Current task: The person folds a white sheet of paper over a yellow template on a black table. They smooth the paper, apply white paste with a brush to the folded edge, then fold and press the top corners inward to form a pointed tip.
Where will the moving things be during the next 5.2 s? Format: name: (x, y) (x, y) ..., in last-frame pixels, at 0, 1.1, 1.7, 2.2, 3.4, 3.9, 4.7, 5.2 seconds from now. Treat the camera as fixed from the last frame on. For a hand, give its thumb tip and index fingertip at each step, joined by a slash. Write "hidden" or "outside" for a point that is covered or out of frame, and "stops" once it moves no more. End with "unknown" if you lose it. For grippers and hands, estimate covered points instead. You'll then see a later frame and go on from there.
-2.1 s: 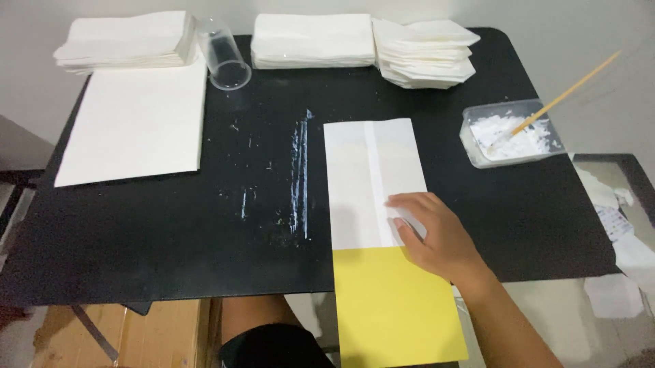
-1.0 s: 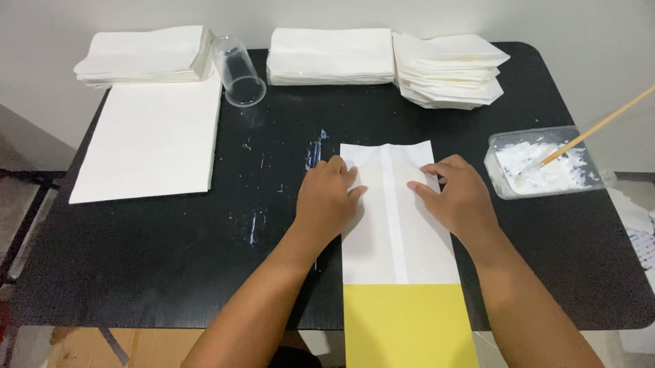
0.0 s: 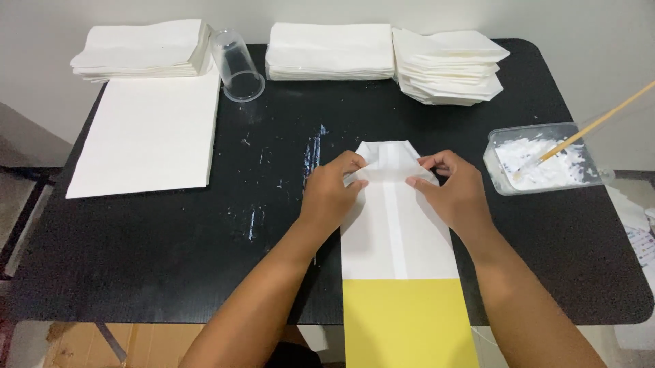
left hand: (366, 180)/(365, 163) (364, 195)/(379, 181) (379, 213)/(383, 204) (389, 219)/(396, 199) (397, 187)/(393, 155) (391, 217)/(398, 175) (377, 217)/(374, 205) (373, 213)/(371, 207)
right hand: (411, 180)/(421, 168) (415, 187)/(406, 173) (421, 196)/(397, 177) (417, 196)/(395, 172) (386, 220)/(401, 165) (383, 225)/(401, 168) (404, 186)/(401, 165) (399, 221)/(392, 190)

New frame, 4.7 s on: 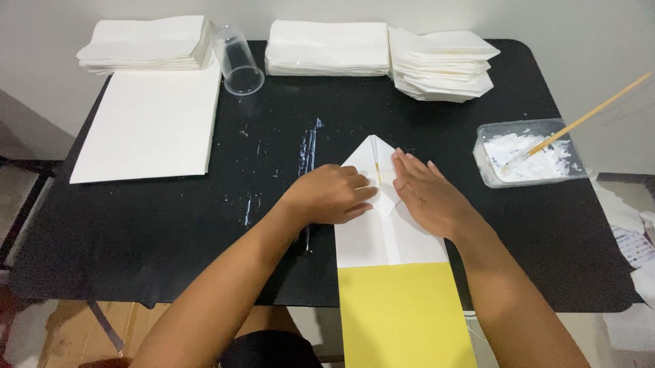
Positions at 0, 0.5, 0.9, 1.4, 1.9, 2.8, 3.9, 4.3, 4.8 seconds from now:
white folded paper sleeve: (387, 206) (386, 205) (385, 205) (385, 204) (384, 205) (379, 209) (366, 228) stops
yellow template board: (401, 318) (401, 318) (401, 318) (401, 318) (401, 318) (378, 312) (393, 326) (398, 329) (398, 328)
left hand: (368, 207)/(366, 196) (365, 203)/(363, 197) (366, 207)/(368, 197) (366, 199)/(372, 190) (367, 192)/(373, 179) (376, 173)/(354, 142) (365, 158)/(366, 155) (371, 172)/(367, 154) (370, 169)/(368, 141)
right hand: (394, 177)/(393, 159) (389, 211)/(383, 182) (381, 213)/(375, 206) (385, 196)/(381, 192) (385, 172)/(380, 170) (387, 185)/(405, 157) (367, 201)/(372, 151) stops

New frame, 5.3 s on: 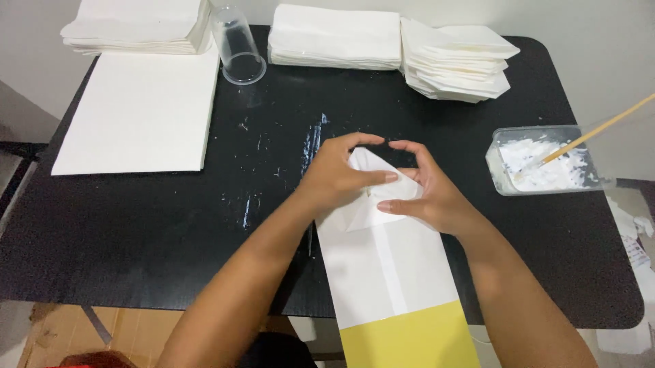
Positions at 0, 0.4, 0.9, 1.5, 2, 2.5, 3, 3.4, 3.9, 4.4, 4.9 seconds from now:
white folded paper sleeve: (380, 235) (387, 227) (391, 228) (390, 229) (387, 232) (390, 233) (392, 230) (391, 228) (392, 229) stops
left hand: (388, 172)/(383, 142) (376, 170)/(378, 161) (373, 169)/(381, 157) (380, 177)/(387, 160) (387, 183)/(397, 164) (376, 182)/(391, 169) (385, 177)/(391, 164) (386, 187)/(385, 152) (383, 194)/(386, 152) (362, 162)/(370, 156) (375, 183)/(377, 150)
right hand: (384, 208)/(391, 147) (392, 200)/(400, 144) (394, 196)/(398, 151) (393, 193)/(392, 164) (387, 199)/(392, 151) (391, 197)/(395, 152) (394, 193)/(396, 150) (402, 178)/(402, 148) (411, 166)/(406, 150) (389, 191)/(399, 151) (392, 189)/(402, 150)

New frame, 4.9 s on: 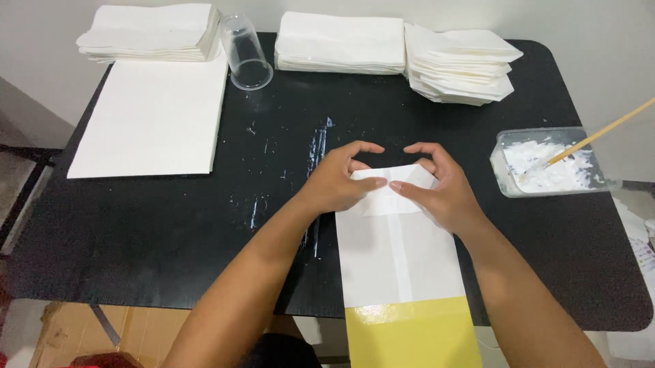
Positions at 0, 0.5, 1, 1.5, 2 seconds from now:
white folded paper sleeve: (397, 233) (398, 229) (398, 228) (399, 227) (399, 220)
yellow template board: (410, 336) (408, 332) (407, 330) (404, 329) (395, 322)
left hand: (379, 183)/(381, 151) (374, 172)/(373, 143) (371, 165)/(375, 142) (390, 214)/(390, 145) (384, 211)/(390, 182)
right hand: (396, 189)/(405, 150) (398, 185)/(408, 149) (397, 182)/(406, 148) (410, 171)/(412, 147) (422, 162)/(423, 150)

